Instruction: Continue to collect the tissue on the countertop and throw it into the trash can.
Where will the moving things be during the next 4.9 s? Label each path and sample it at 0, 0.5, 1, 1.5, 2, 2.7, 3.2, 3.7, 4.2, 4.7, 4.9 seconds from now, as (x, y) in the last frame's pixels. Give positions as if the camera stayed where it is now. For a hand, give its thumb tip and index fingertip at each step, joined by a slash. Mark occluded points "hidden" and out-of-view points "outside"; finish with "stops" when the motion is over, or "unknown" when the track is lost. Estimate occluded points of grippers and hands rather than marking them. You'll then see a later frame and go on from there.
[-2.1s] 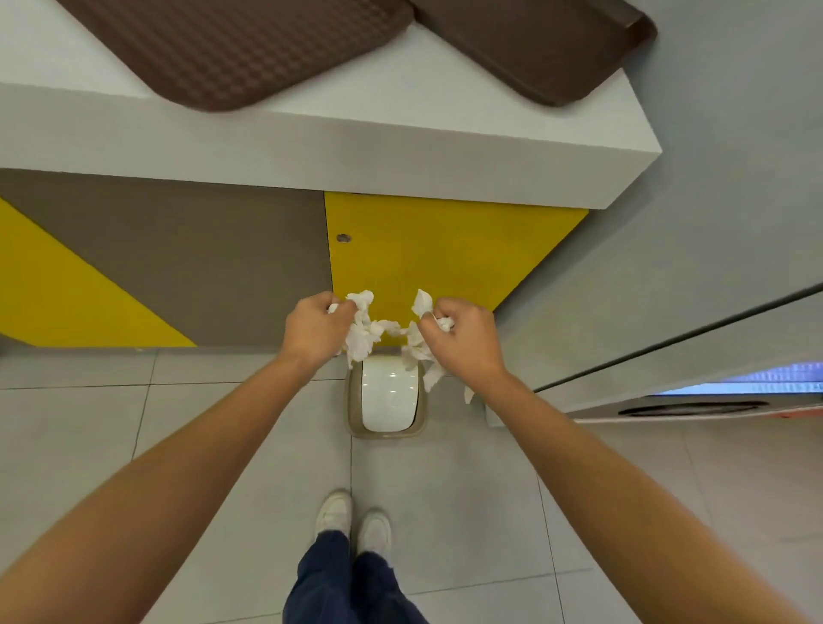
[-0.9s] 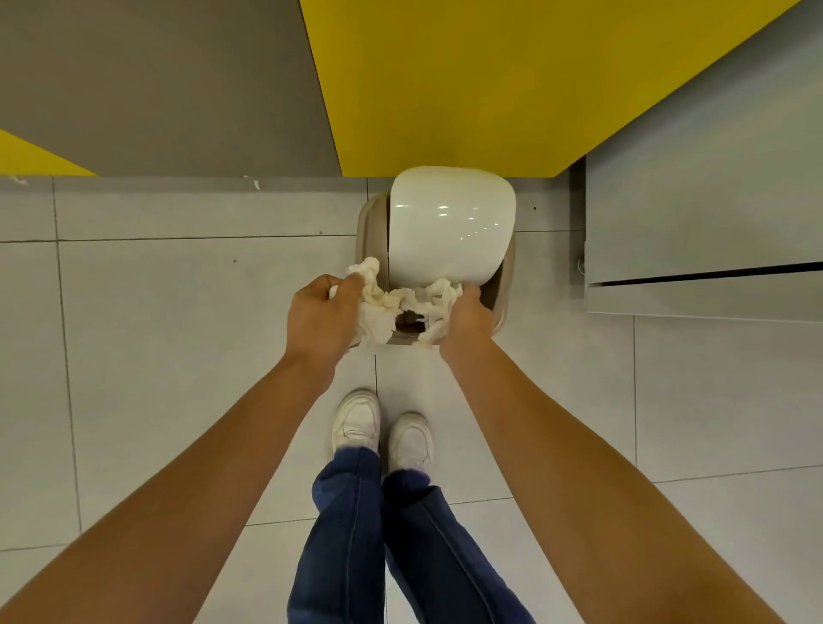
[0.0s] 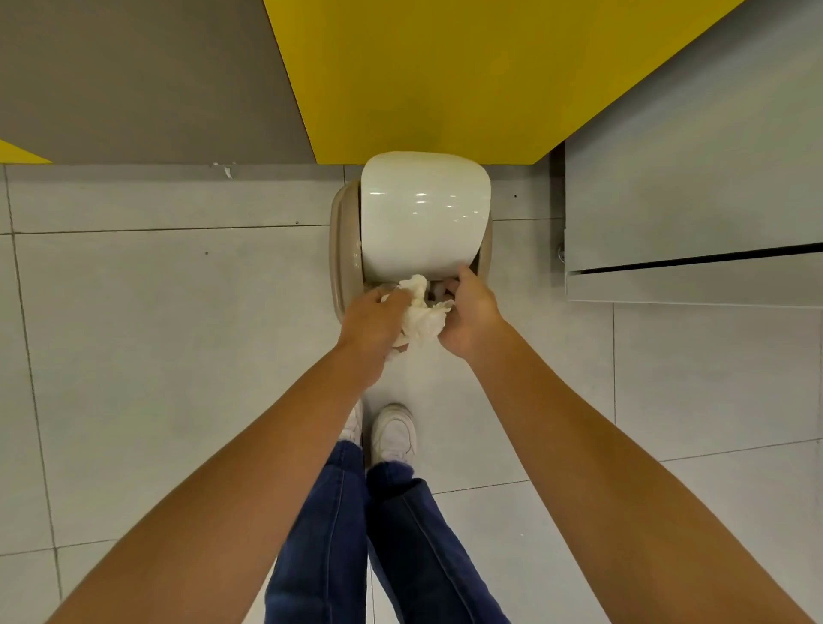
white swing lid of trash can: (424, 216) (423, 210) (422, 237) (420, 257) stops
crumpled white tissue wad: (419, 313) (424, 294) hidden hidden hidden hidden hidden hidden hidden hidden hidden
left hand: (407, 290)/(410, 298) (405, 277)/(412, 271) (414, 297)/(419, 293) (416, 226)/(368, 146) unknown
right hand: (443, 267)/(427, 277) (470, 267)/(453, 283) (459, 265)/(446, 282) (520, 186)/(489, 199) unknown

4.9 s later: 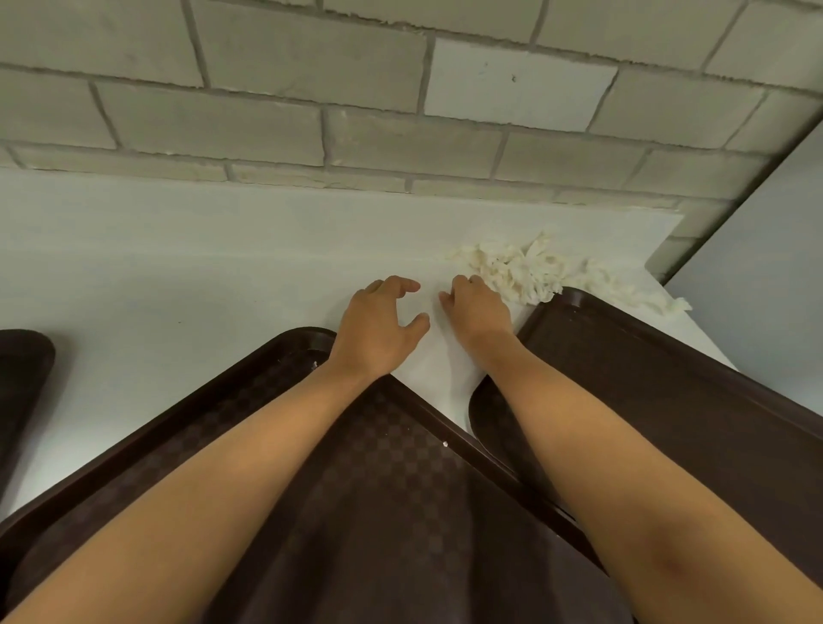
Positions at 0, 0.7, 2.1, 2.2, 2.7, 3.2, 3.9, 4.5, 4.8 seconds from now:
twisted white tissue strip: hidden (521, 259) (503, 277) (500, 282) (507, 422) outside hidden outside outside
small white tissue piece: (460, 268) (545, 281) (554, 305) (555, 310) (583, 392) outside hidden outside outside
left hand: (425, 309)/(415, 277) (507, 262)/(504, 228) (464, 248)/(456, 278) (462, 258)/(452, 284) (458, 351)/(440, 401) outside unknown
right hand: (446, 286)/(458, 288) (535, 262)/(539, 281) (540, 288)/(551, 312) (539, 291)/(543, 313) (563, 371)/(568, 401) outside unknown

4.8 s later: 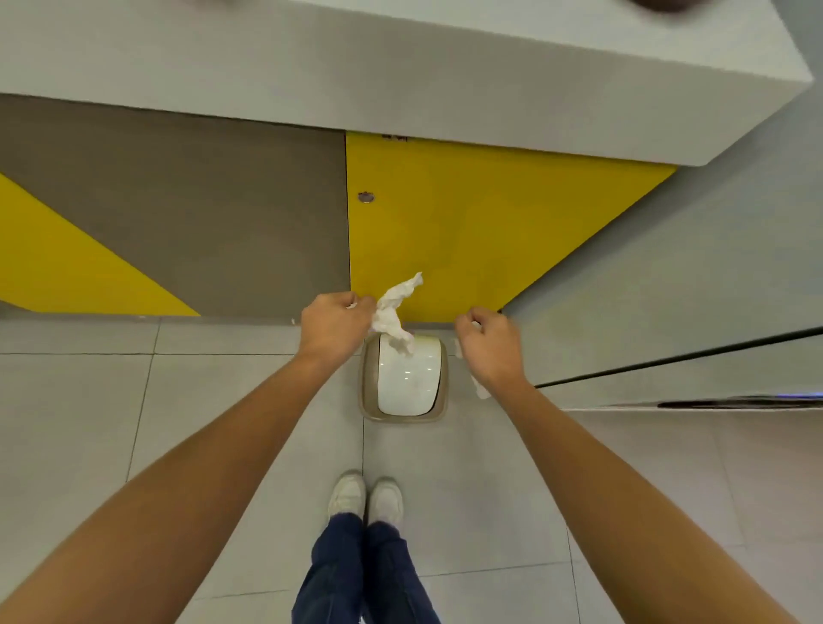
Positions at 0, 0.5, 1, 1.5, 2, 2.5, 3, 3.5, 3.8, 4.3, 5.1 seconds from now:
white swing lid of trash can: (409, 377) (409, 377) (427, 348) (422, 349) (419, 352) (420, 354) (410, 368) stops
twisted white tissue strip: (391, 313) (368, 370) (374, 383) (400, 387) (415, 392) (411, 399) hidden hidden hidden hidden hidden
small white tissue piece: (463, 352) (416, 399) (406, 396) hidden hidden hidden hidden hidden hidden hidden hidden
left hand: (363, 298)/(358, 320) (351, 361)/(351, 377) (361, 370)/(362, 386) (392, 375)/(396, 395) (403, 398)/(401, 395) (409, 405)/(407, 397) (396, 387)/(401, 389) (405, 306)/(406, 291) (443, 169)/(443, 148) outside outside
right hand: (464, 320)/(474, 339) (418, 386)/(416, 392) (414, 380)/(411, 381) (416, 385)/(412, 383) (422, 381)/(414, 384) (417, 384)/(410, 385) (419, 377)/(422, 384) (451, 292)/(442, 294) (526, 146)/(501, 164) outside outside

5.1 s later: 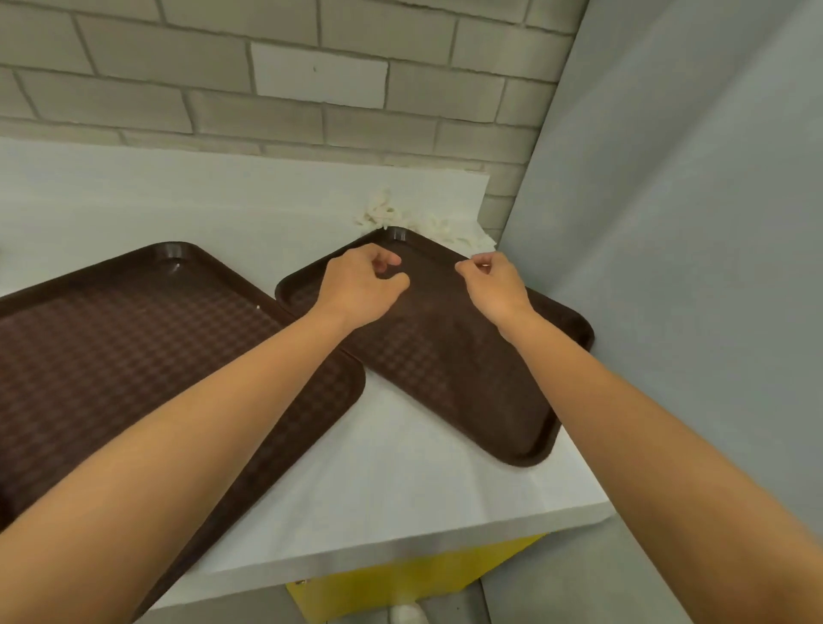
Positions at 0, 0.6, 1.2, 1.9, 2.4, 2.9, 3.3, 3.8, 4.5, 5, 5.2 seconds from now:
bunch of white tissue scraps: (382, 214) (382, 214) (382, 214) (410, 228) (411, 225) (409, 195) (379, 201) (380, 241) (418, 452) outside outside
crumpled white tissue strip: (453, 235) (453, 235) (425, 225) (441, 198) (456, 199) (459, 202) (443, 205) (444, 247) (509, 489) outside outside
left hand: (409, 271)/(400, 260) (411, 212)/(402, 203) (392, 212)/(375, 195) (420, 223)/(401, 206) (426, 226)/(406, 214) (411, 194)/(402, 189) (382, 198)/(370, 194) (380, 227)/(365, 235) (420, 451)/(401, 499) outside outside
right hand: (461, 257)/(470, 255) (431, 225)/(460, 216) (416, 222)/(423, 222) (443, 195)/(445, 202) (454, 197)/(456, 207) (455, 202)/(459, 213) (437, 201)/(440, 211) (436, 239)/(444, 260) (481, 462)/(520, 502) outside outside

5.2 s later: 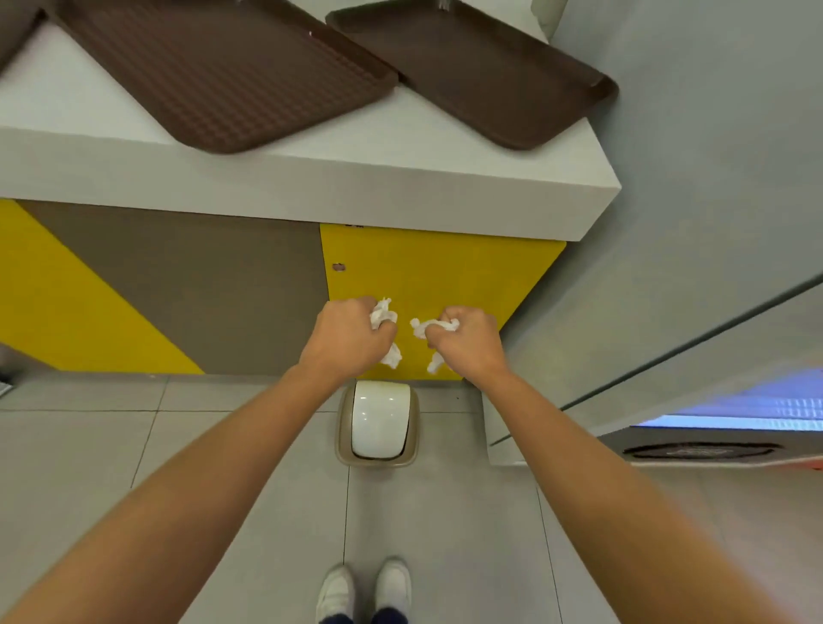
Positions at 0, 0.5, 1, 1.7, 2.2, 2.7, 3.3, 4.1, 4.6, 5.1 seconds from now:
white swing lid of trash can: (381, 419) (381, 419) (385, 397) (383, 399) (382, 402) (379, 420) stops
bunch of white tissue scraps: (385, 323) (356, 411) (366, 429) (382, 447) (383, 448) hidden hidden hidden hidden hidden
crumpled white tissue strip: (436, 332) (396, 425) (382, 448) hidden hidden hidden hidden hidden hidden hidden
left hand: (389, 313)/(369, 334) (358, 409)/(353, 415) (366, 428)/(365, 441) (379, 439)/(377, 442) (378, 441)/(376, 441) (373, 420)/(359, 409) (333, 340)/(320, 309) (214, 53)/(217, 20) outside outside
right hand: (429, 329)/(440, 344) (393, 423)/(383, 415) (385, 430)/(381, 433) (391, 434)/(383, 438) (391, 430)/(385, 435) (393, 413)/(388, 420) (362, 308)/(367, 299) (276, 43)/(294, 43) outside outside

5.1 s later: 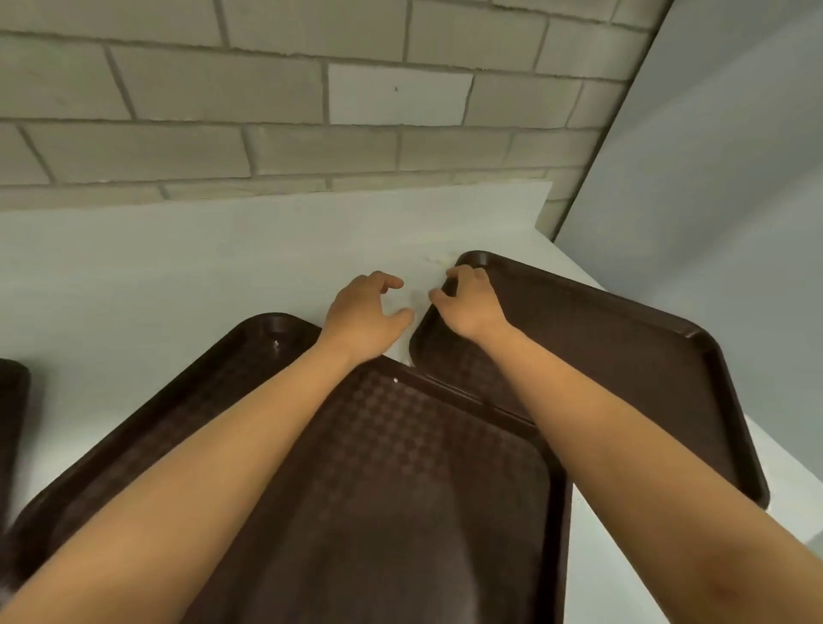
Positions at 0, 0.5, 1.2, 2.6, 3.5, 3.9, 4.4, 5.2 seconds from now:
tiny white tissue scrap: (445, 266) (442, 250) (414, 259) outside outside outside hidden hidden
left hand: (411, 302)/(400, 275) (398, 279)/(389, 259) (393, 284)/(383, 265) outside outside outside outside outside
right hand: (430, 288)/(447, 270) (436, 254)/(444, 244) (426, 261)/(414, 256) outside/(596, 621) outside outside outside outside

